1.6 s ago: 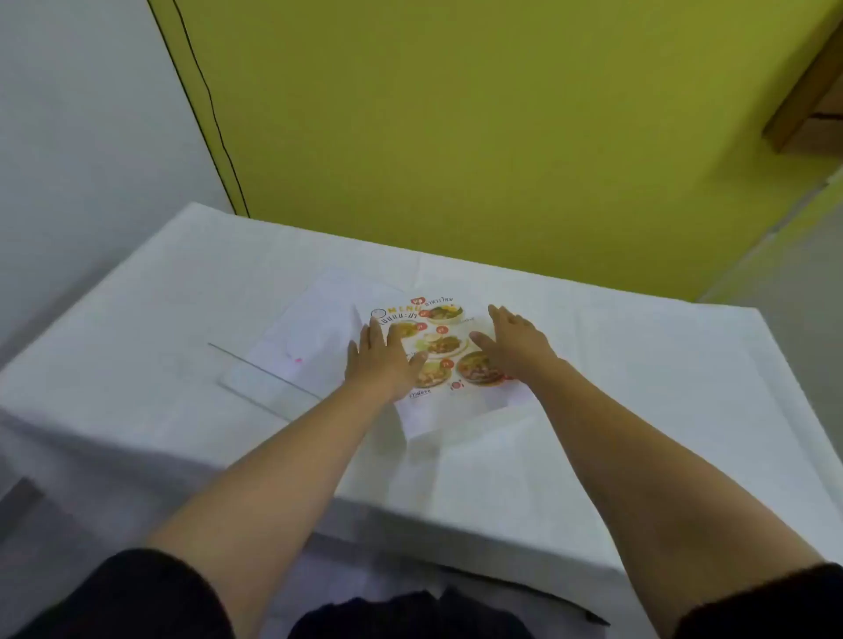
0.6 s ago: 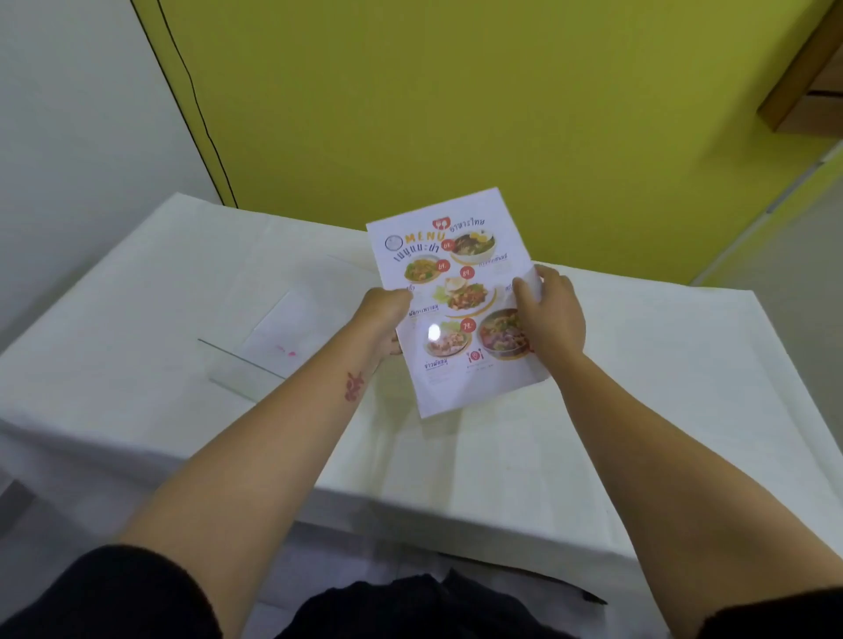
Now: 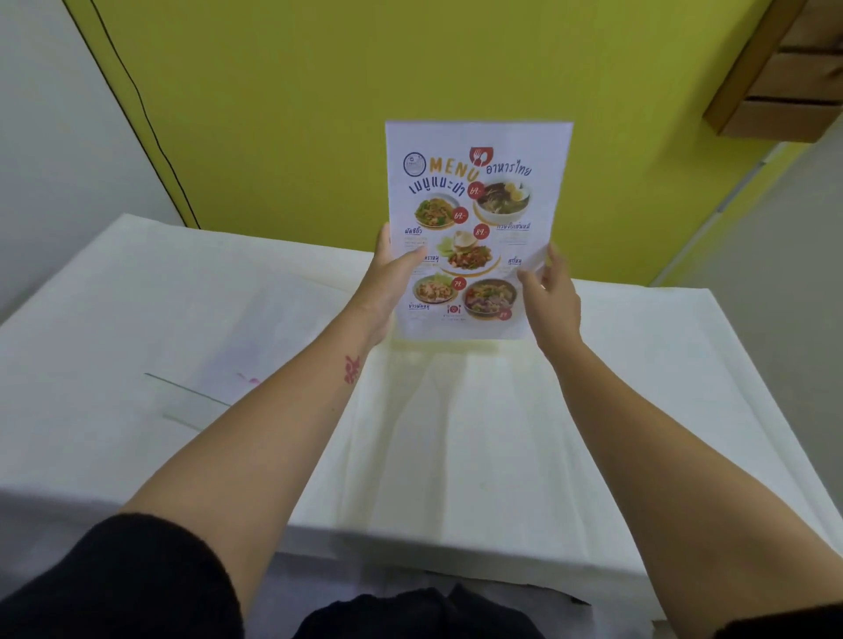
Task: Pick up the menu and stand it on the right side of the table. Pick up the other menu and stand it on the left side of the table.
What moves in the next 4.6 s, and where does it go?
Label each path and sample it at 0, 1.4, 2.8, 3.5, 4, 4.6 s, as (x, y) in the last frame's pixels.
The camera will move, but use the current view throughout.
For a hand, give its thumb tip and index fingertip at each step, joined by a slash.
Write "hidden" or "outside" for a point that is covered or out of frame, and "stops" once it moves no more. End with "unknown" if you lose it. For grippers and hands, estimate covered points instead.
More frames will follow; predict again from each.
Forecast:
Chinese food menu in acrylic stand: (263, 349) (263, 349) (252, 339) (231, 365) (253, 287) (283, 301)
left hand: (431, 250)/(409, 226) (373, 307)/(354, 287) (284, 424)/(258, 383) (314, 380)/(261, 331) (246, 296)/(237, 266) (213, 286)/(188, 285)
right hand: (524, 269)/(548, 243) (462, 316)/(494, 287) (339, 320)/(372, 300) (319, 283)/(308, 290) (279, 235)/(277, 233) (323, 336)/(347, 255)

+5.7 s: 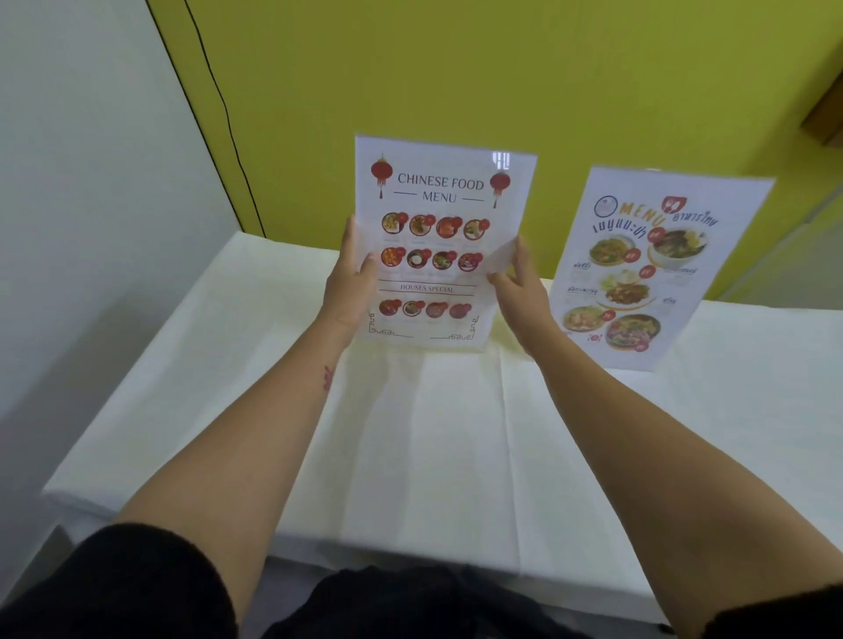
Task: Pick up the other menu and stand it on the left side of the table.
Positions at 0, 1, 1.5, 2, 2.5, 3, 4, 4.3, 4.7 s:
Chinese food menu in acrylic stand: (435, 248) (452, 251) (445, 253) (436, 248) (313, 196) (266, 192) (276, 191) (270, 195) (270, 195)
left hand: (373, 254)/(351, 214) (401, 288)/(389, 248) (398, 300)/(379, 264) (391, 299)/(367, 267) (260, 245)/(230, 220) (215, 229)/(210, 207) (223, 236)/(221, 213) (224, 241)/(217, 221) (302, 293)/(290, 271)
right hand: (491, 275)/(516, 236) (481, 313)/(516, 271) (489, 327)/(511, 287) (478, 312)/(497, 280) (358, 261)/(371, 232) (309, 254)/(319, 227) (300, 249)/(336, 217) (306, 247)/(348, 228) (378, 303)/(405, 277)

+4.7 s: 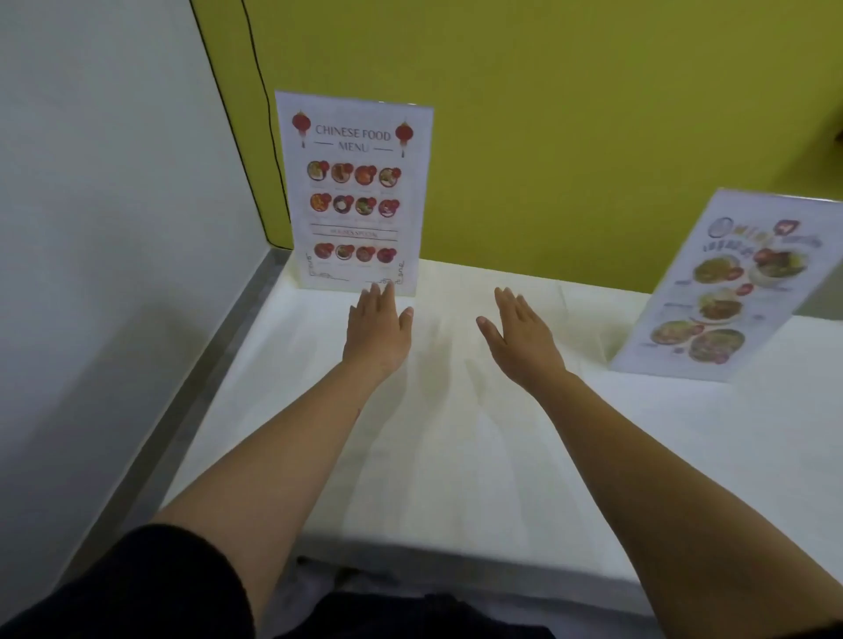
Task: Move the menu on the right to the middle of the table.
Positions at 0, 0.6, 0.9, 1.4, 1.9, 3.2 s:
Thai food menu in acrylic stand: (728, 292) (728, 292) (728, 292) (732, 289) (792, 279) outside
left hand: (404, 306)/(384, 281) (608, 379)/(579, 343) (653, 366)/(620, 327) (675, 327)/(635, 289) (741, 313)/(691, 288) outside
right hand: (483, 317)/(501, 290) (692, 401)/(710, 368) (733, 390)/(759, 363) (746, 337)/(786, 315) (819, 325)/(831, 300) outside

